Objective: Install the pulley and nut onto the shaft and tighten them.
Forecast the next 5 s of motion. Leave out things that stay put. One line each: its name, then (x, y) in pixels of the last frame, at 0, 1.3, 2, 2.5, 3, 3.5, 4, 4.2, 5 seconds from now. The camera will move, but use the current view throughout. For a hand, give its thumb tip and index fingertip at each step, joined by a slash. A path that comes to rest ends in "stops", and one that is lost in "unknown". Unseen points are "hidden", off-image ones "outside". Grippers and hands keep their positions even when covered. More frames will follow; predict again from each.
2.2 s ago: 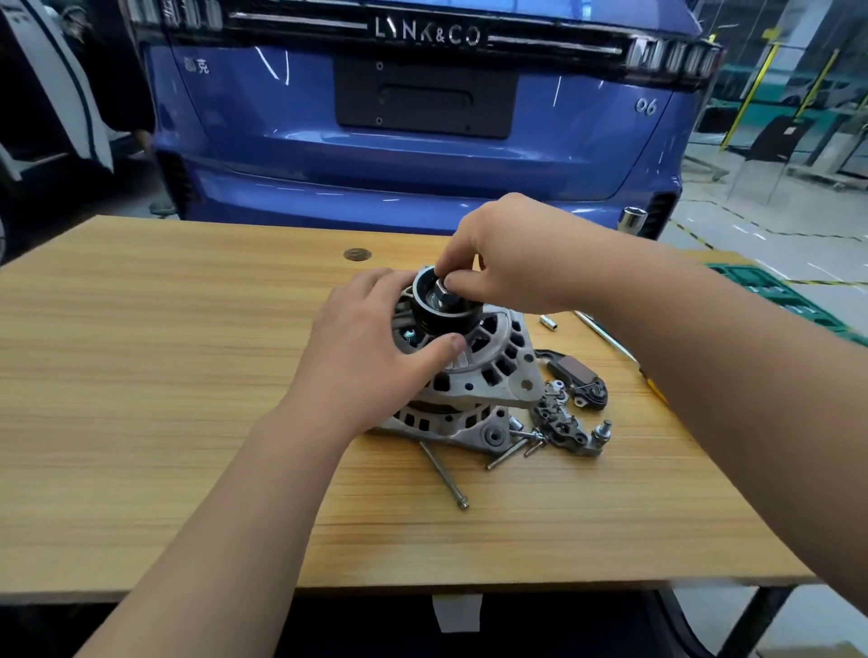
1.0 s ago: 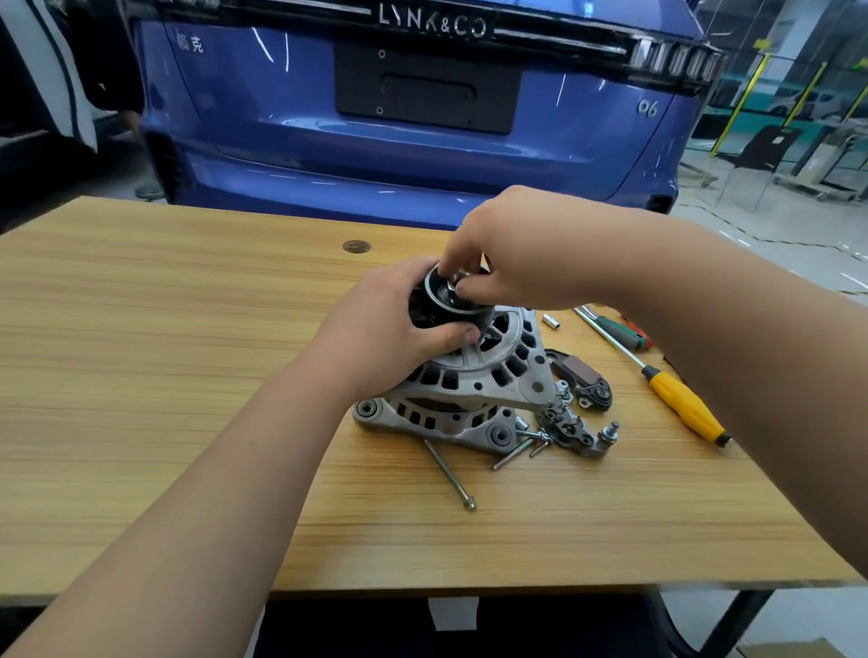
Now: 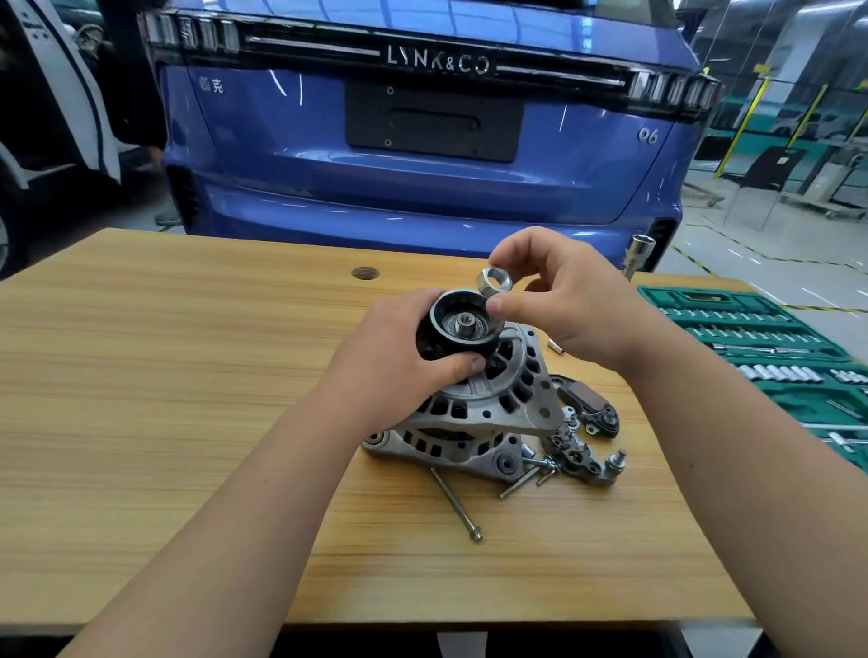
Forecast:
silver alternator: (468, 400) (471, 403) (477, 395) (490, 324) stops
black pulley: (462, 326) (456, 326) (470, 322) (481, 265) (485, 265) (489, 275) stops
silver hex nut: (495, 281) hidden (466, 318) (466, 318) hidden hidden hidden hidden hidden
chrome socket with extension bar: (636, 255) (636, 255) (636, 255) (562, 194) (518, 145) (505, 169) (517, 132) (518, 138) (497, 171)
left hand: (484, 359)/(472, 306) (484, 359)/(472, 306) (488, 359)/(469, 303) (501, 300)/(494, 261) (505, 271)/(486, 246) (510, 244)/(497, 263) (500, 249)/(506, 235) (517, 253)/(493, 234) (516, 247)/(506, 229)
right hand: (488, 304)/(490, 270) (444, 292)/(484, 300) (650, 282)/(688, 279) (564, 228)/(574, 210) (489, 204)/(500, 211) (503, 140)/(514, 129) (503, 134)/(480, 117) (466, 147)/(501, 146) (453, 202)/(484, 203)

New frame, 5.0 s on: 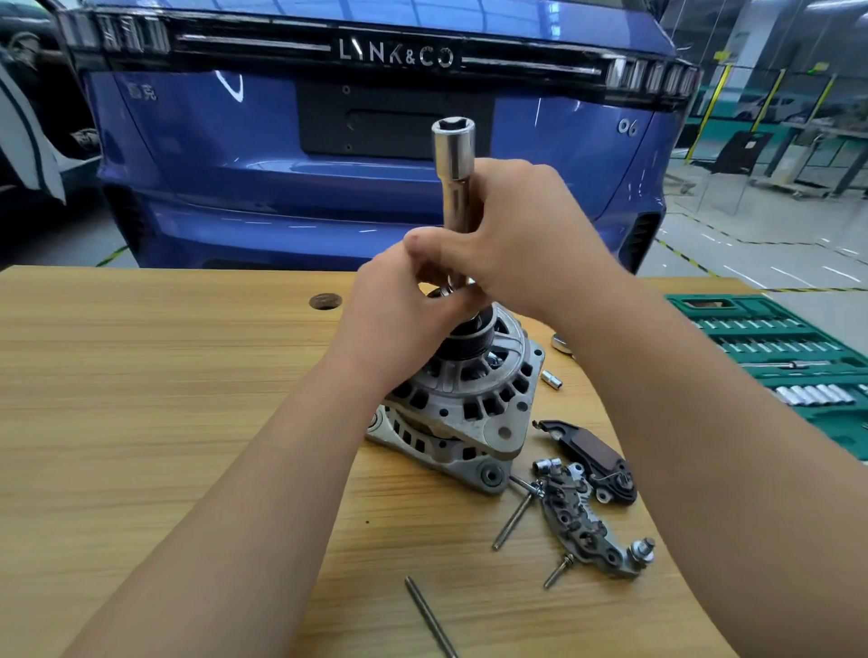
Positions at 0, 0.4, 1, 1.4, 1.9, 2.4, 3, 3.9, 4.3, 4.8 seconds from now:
silver alternator: (464, 400) (464, 400) (464, 400) (464, 400) (464, 400) (500, 417) (502, 426) (504, 425) (504, 435) (518, 433)
black pulley: (464, 335) (464, 335) (464, 335) (464, 335) (464, 335) (511, 345) stops
chrome socket with extension bar: (457, 217) (471, 216) (475, 220) (475, 216) (489, 226) (499, 225) (511, 254) (504, 233) (507, 222) (681, 171)
left hand: (498, 285)/(482, 261) (487, 274)/(488, 269) (487, 273)/(485, 274) (502, 274)/(501, 264) (515, 270)/(518, 283) (534, 303)/(533, 305) (554, 357)/(515, 331) (550, 347)/(512, 337) (523, 333)/(497, 340) (559, 355)/(500, 317)
right hand: (410, 231)/(451, 230) (434, 237)/(445, 240) (441, 231)/(453, 221) (436, 222)/(471, 228) (447, 230)/(459, 225) (474, 227)/(472, 241) (446, 163)/(498, 161) (440, 181)/(493, 219) (460, 168)/(500, 235) (622, 87)/(650, 143)

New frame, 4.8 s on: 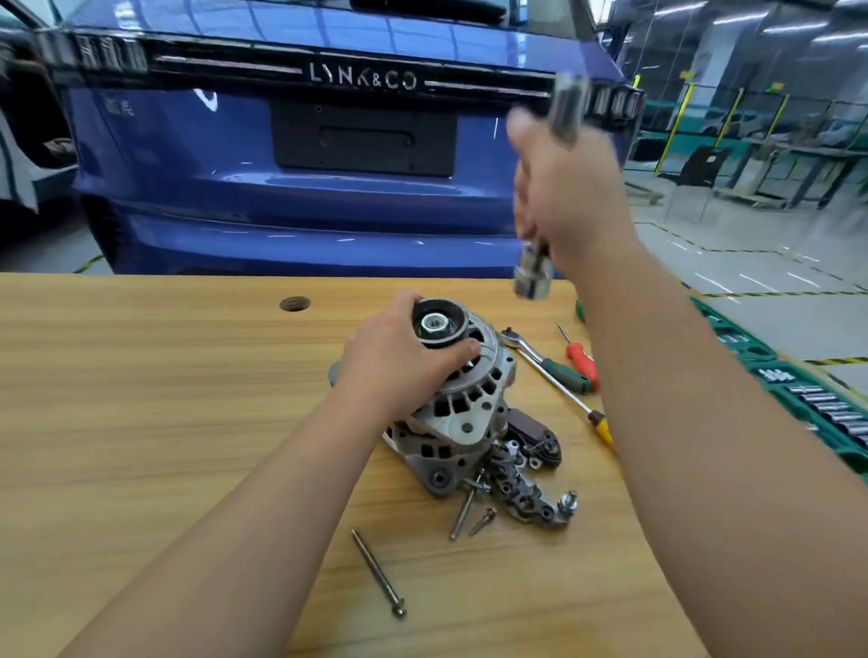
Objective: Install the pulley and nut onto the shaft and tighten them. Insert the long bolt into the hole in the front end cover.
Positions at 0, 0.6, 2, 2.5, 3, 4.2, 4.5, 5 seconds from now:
silver alternator: (445, 404) (411, 395) (375, 368) (378, 367) (369, 375) (338, 361) (330, 352) (338, 375)
black pulley: (439, 326) (395, 312) (379, 304) (379, 303) (378, 302) (341, 291) hidden hidden
silver hex nut: (434, 323) (390, 307) (382, 296) (382, 297) (383, 289) hidden hidden hidden
chrome socket with extension bar: (549, 190) (593, 379) (610, 365) stops
left hand: (481, 340)/(436, 311) (435, 326)/(384, 291) (326, 351)/(345, 346) (326, 349)/(340, 351) (348, 410)/(324, 307) (302, 429)/(278, 312) (301, 402)/(290, 289) (288, 347)/(279, 296)
right hand: (510, 125)/(531, 169) (597, 329)/(622, 312) (422, 308)/(413, 290) (425, 320)/(407, 350) (410, 394)/(415, 313) (384, 422)/(371, 309) (387, 384)/(365, 268) (388, 318)/(394, 309)

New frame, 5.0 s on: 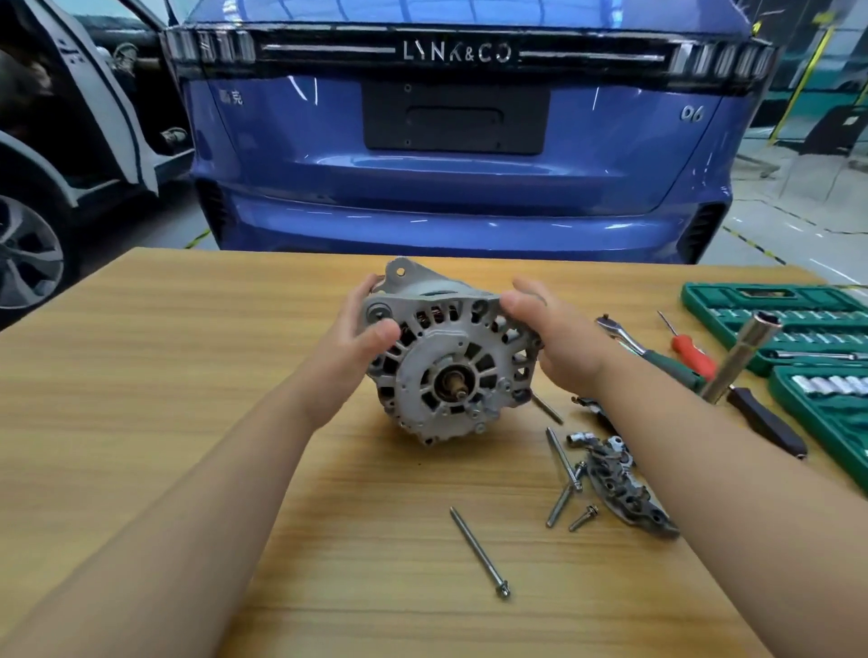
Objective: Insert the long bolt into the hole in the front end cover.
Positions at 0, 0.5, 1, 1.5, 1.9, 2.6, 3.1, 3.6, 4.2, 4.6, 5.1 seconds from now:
silver alternator: (448, 355) (426, 336) (415, 331) (416, 336) (416, 336) (419, 333) (414, 337) (406, 345) (403, 344) stops
long steel bolt: (564, 460) (564, 460) (564, 460) (564, 460) (564, 460) (564, 460) (539, 450) (412, 339) (415, 353) (418, 367) (419, 365)
left hand: (406, 325)/(385, 275) (386, 264)/(385, 320) (367, 303)/(362, 297) (345, 300)/(358, 299) (350, 297)/(393, 300) (365, 295)/(395, 300) (377, 356)/(333, 318) (384, 359)/(334, 319) (389, 360)/(335, 322) (391, 358)/(334, 315) (375, 350)/(337, 314)
right hand: (495, 300)/(492, 291) (464, 259)/(472, 320) (465, 279)/(448, 297) (472, 288)/(453, 304) (459, 316)/(445, 325) (464, 295)/(455, 332) (544, 437)/(565, 446) (415, 320)/(410, 335) (402, 325)/(401, 323) (413, 324)/(411, 335) (406, 331)/(421, 338)

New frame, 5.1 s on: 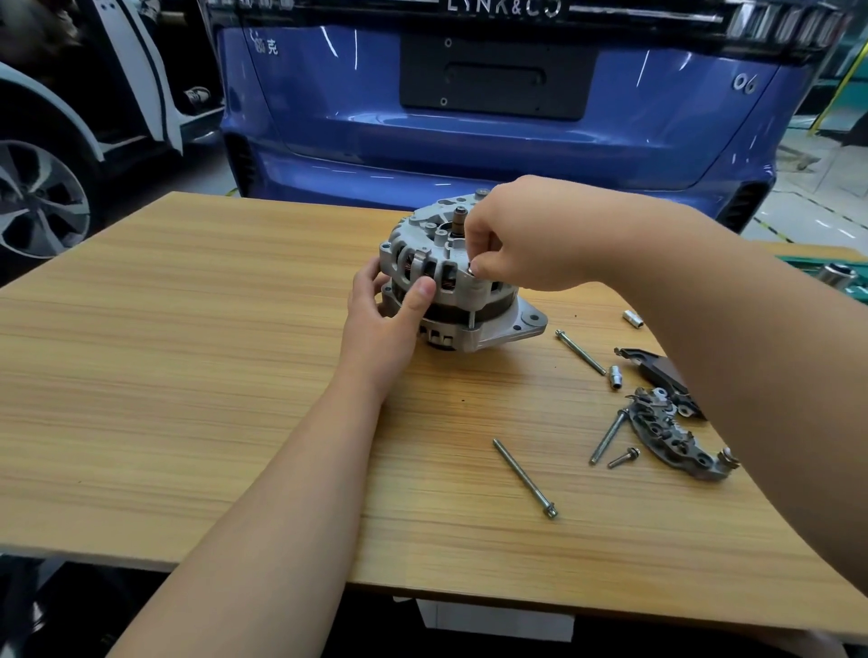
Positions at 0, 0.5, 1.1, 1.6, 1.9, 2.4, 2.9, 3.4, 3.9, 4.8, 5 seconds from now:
long steel bolt: (473, 298) (481, 300) (522, 283) hidden hidden hidden hidden hidden hidden hidden hidden
long steel bolt: (525, 478) (525, 478) (516, 467) (550, 238) (515, 245) (491, 296) (495, 297) (498, 295) (516, 289) hidden hidden
long steel bolt: (580, 353) (580, 353) (580, 353) (580, 353) (580, 353) (580, 353) (580, 353) (580, 353) (546, 322) (452, 238) (441, 249)
left hand: (432, 279)/(388, 250) (392, 272)/(390, 260) (329, 262)/(352, 282) (396, 271)/(393, 271) (389, 270)/(383, 264) (393, 263)/(385, 263) (394, 269)/(392, 269) (393, 270)/(396, 268) (345, 258)/(379, 277) (404, 267)/(389, 234) (406, 266)/(386, 232)
right hand: (465, 260)/(479, 269) (476, 239)/(512, 255) (507, 488)/(553, 474) (570, 190)/(557, 202) (519, 202)/(496, 209) (491, 254)/(475, 257) (480, 255)/(516, 263) (479, 246)/(519, 254) (560, 339)/(562, 334) (456, 198)/(434, 195) (437, 224)/(416, 214)

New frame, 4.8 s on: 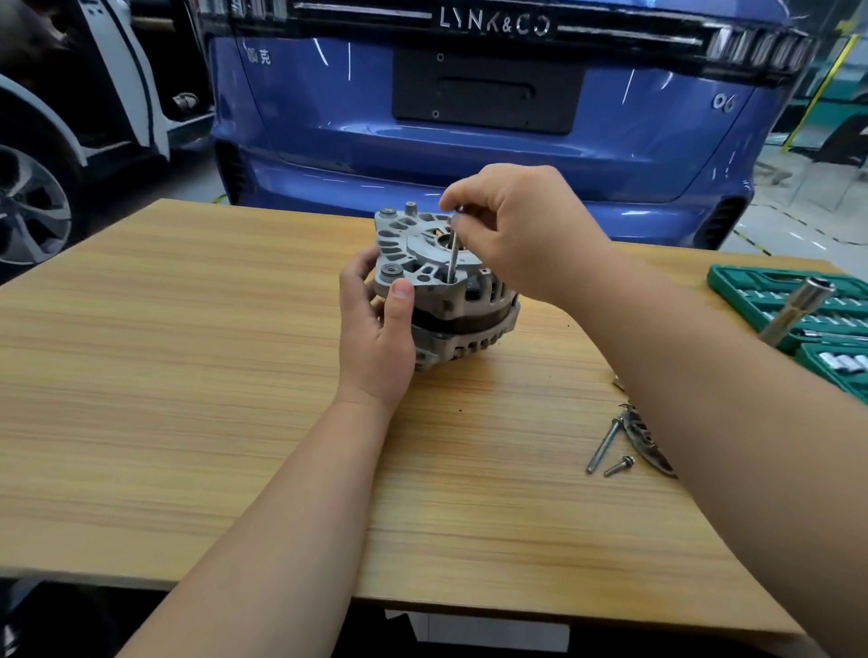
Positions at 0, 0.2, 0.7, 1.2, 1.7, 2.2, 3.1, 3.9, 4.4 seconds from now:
long steel bolt: (454, 251) (442, 262) (448, 255) (450, 258) (442, 307) (449, 309) (468, 313) hidden hidden
long steel bolt: (605, 445) (605, 445) (605, 445) (605, 445) (605, 445) (605, 445) (605, 445) (601, 403) (449, 209)
left hand: (404, 278)/(388, 246) (406, 277)/(385, 243) (407, 277)/(384, 242) (406, 279)/(382, 243) (400, 276)/(383, 245) (458, 337)/(378, 245) (461, 332)/(379, 251) (441, 308)/(388, 268) (393, 282)/(375, 262)
right hand: (456, 211)/(434, 207) (437, 236)/(416, 226) (447, 219)/(426, 214) (448, 213)/(429, 218) (442, 263)/(446, 278) (443, 260)/(476, 268) (453, 247)/(484, 258) (598, 409)/(621, 421) (457, 218)/(435, 155)

